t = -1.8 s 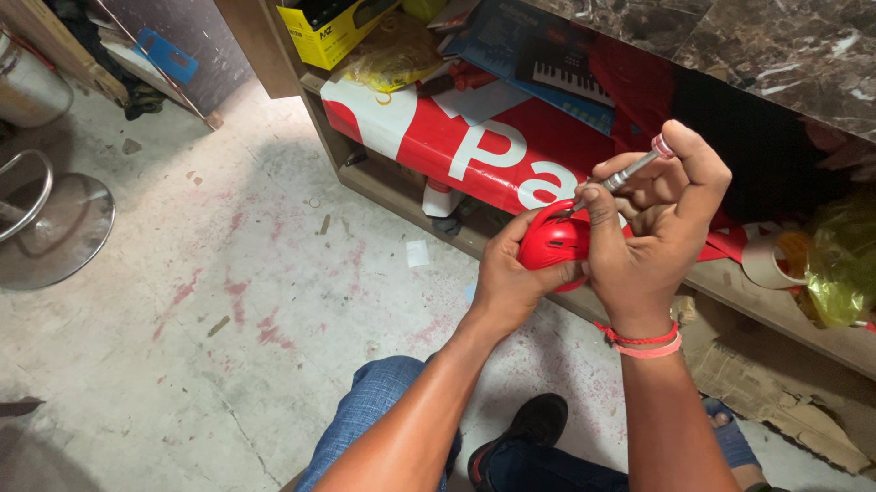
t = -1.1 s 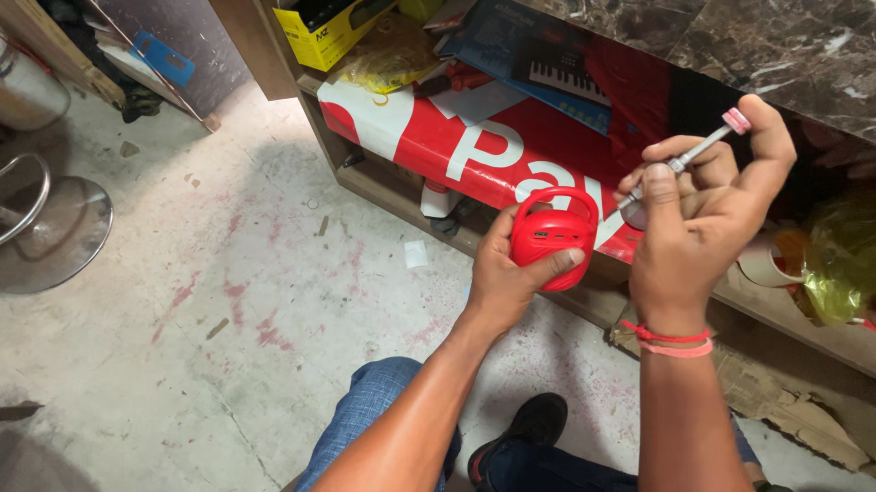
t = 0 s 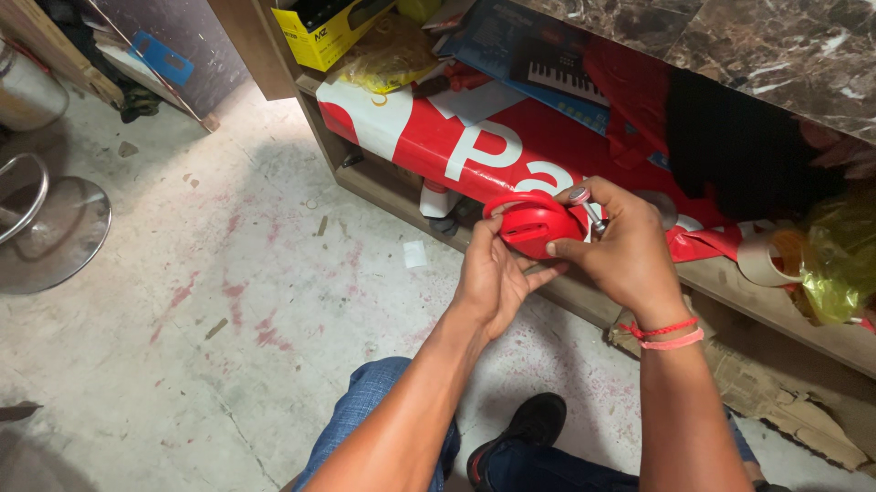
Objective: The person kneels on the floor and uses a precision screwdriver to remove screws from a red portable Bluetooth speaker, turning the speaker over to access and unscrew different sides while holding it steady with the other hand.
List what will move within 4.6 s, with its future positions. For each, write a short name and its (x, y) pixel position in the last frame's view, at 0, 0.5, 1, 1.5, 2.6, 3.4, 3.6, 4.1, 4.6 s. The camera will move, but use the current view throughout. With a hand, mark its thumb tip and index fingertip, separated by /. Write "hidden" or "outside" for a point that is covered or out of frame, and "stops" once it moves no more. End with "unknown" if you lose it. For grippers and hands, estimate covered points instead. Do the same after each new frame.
red portable Bluetooth speaker: (537, 227) (526, 229) (518, 228) (507, 229) (499, 229) (503, 229) stops
silver precision screwdriver with pink cap: (593, 215) (576, 218) (567, 219) (557, 221) stops
left hand: (498, 216)/(536, 204) (485, 215)/(519, 207) (477, 216)/(511, 203) (470, 213)/(511, 200) (467, 212)/(491, 192) (480, 213)/(501, 201) (483, 210)/(497, 198) (502, 218)/(504, 202) (499, 219)/(498, 204)
right hand: (550, 247)/(564, 204) (538, 253)/(555, 211) (527, 253)/(548, 213) (524, 256)/(542, 216) (516, 258)/(534, 213) (513, 252)/(532, 217) stops

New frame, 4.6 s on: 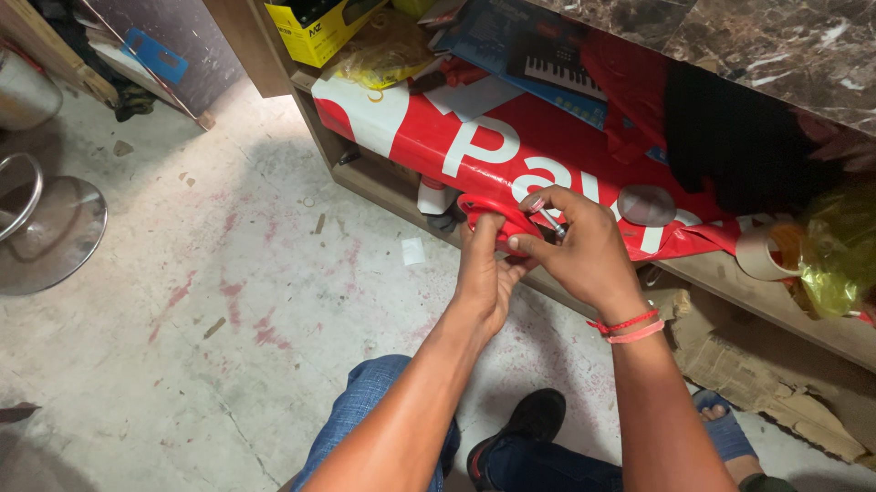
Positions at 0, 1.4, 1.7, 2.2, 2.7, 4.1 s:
red portable Bluetooth speaker: (505, 224) (504, 212) (519, 211) (525, 216) (526, 221) (530, 226)
silver precision screwdriver with pink cap: (547, 217) (569, 210) (585, 206) (587, 209) (586, 207) (604, 193)
left hand: (496, 214)/(495, 200) (495, 200)/(485, 187) (512, 203)/(502, 180) (529, 217)/(508, 183) (514, 218)/(520, 196) (507, 208)/(540, 211)
right hand: (511, 241)/(530, 206) (537, 216)/(533, 212) (554, 212)/(545, 223) (558, 222)/(550, 217) (550, 224)/(550, 210) (564, 205)/(563, 195)

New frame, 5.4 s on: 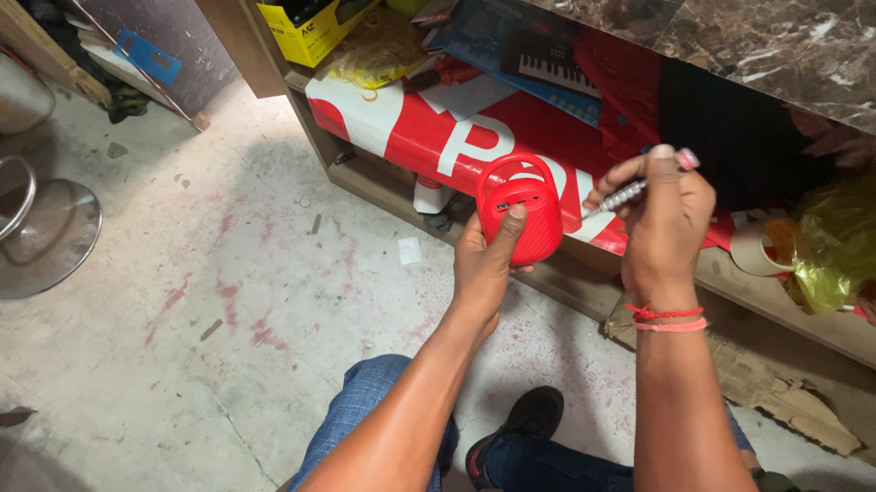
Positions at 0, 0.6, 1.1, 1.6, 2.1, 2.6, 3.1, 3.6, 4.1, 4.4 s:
silver precision screwdriver with pink cap: (630, 191) (601, 197) (598, 199) (595, 199) (592, 200) (594, 197) (621, 185) (589, 187) (576, 194) (579, 190)
left hand: (518, 208)/(523, 202) (547, 229)/(528, 203) (548, 230)/(527, 200) (549, 232)/(530, 204) (552, 235)/(533, 206) (539, 222)/(530, 212) (531, 218)/(529, 215) (529, 215)/(530, 214) (529, 217)/(530, 217) (533, 224)/(532, 221)
right hand: (659, 149)/(613, 179) (563, 202)/(567, 197) (562, 204)/(569, 200) (562, 206)/(573, 204) (567, 209)/(579, 208) (571, 191)/(577, 205) (655, 150)/(608, 172) (600, 163)/(584, 175) (563, 181)/(562, 181) (568, 179)/(571, 170)

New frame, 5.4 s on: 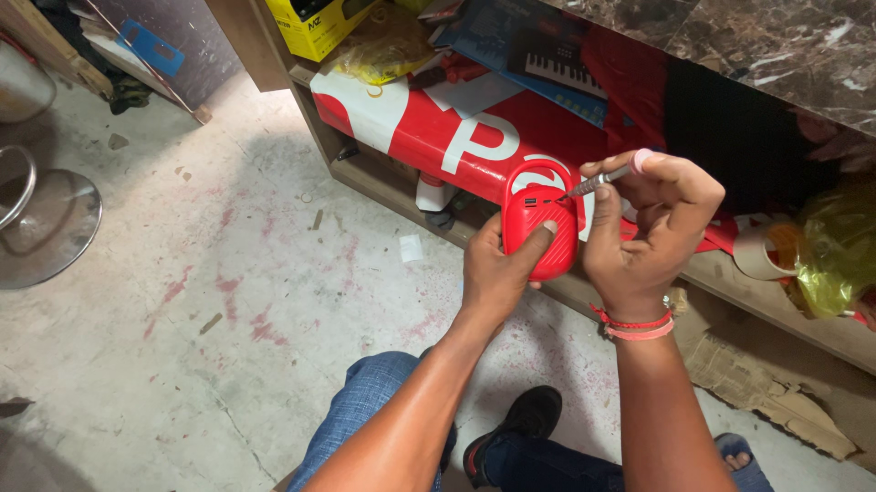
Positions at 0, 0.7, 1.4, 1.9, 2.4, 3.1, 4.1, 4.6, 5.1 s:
silver precision screwdriver with pink cap: (601, 179) (604, 176) (593, 182) (601, 180) (614, 182) (608, 171) (601, 169) (601, 175) (581, 190)
right hand: (596, 184)/(645, 172) (583, 182)/(652, 161) (575, 190)/(641, 164) (576, 187)/(649, 165) (591, 181)/(672, 174) (584, 177)/(661, 149) (582, 175)/(664, 130) (581, 183)/(656, 141) (554, 193)/(616, 161)

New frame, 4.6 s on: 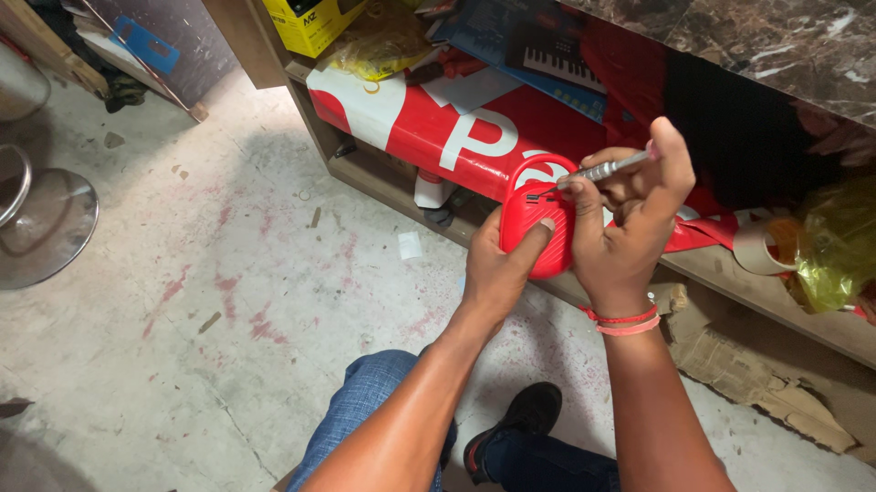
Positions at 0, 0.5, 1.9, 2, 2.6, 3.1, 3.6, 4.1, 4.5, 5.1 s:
silver precision screwdriver with pink cap: (600, 171) (579, 185) (594, 182) (593, 182) (590, 191) (589, 192) (596, 192) (590, 193) (593, 198) (591, 190)
right hand: (579, 179)/(654, 136) (552, 189)/(614, 156) (563, 184)/(647, 152) (563, 184)/(643, 152) (561, 191)/(633, 167) (561, 190)/(628, 176) (564, 189)/(635, 169) (560, 189)/(629, 173) (557, 191)/(627, 170) (564, 191)/(641, 146)

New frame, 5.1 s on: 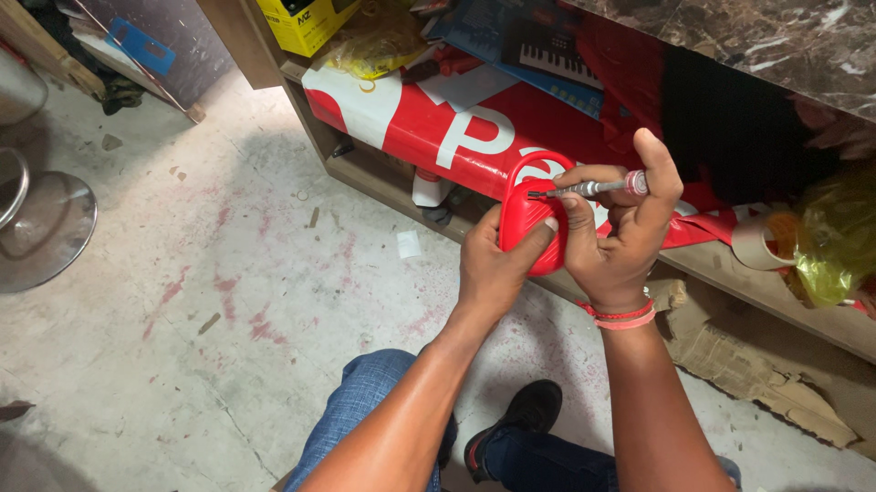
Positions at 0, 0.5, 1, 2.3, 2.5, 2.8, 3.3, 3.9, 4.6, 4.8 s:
right hand: (563, 189)/(639, 143) (565, 189)/(639, 146) (564, 188)/(635, 148) (559, 187)/(622, 164) (563, 186)/(630, 159) (562, 184)/(628, 156) (560, 185)/(626, 157) (559, 189)/(619, 173) (563, 186)/(631, 165) (561, 186)/(629, 163)

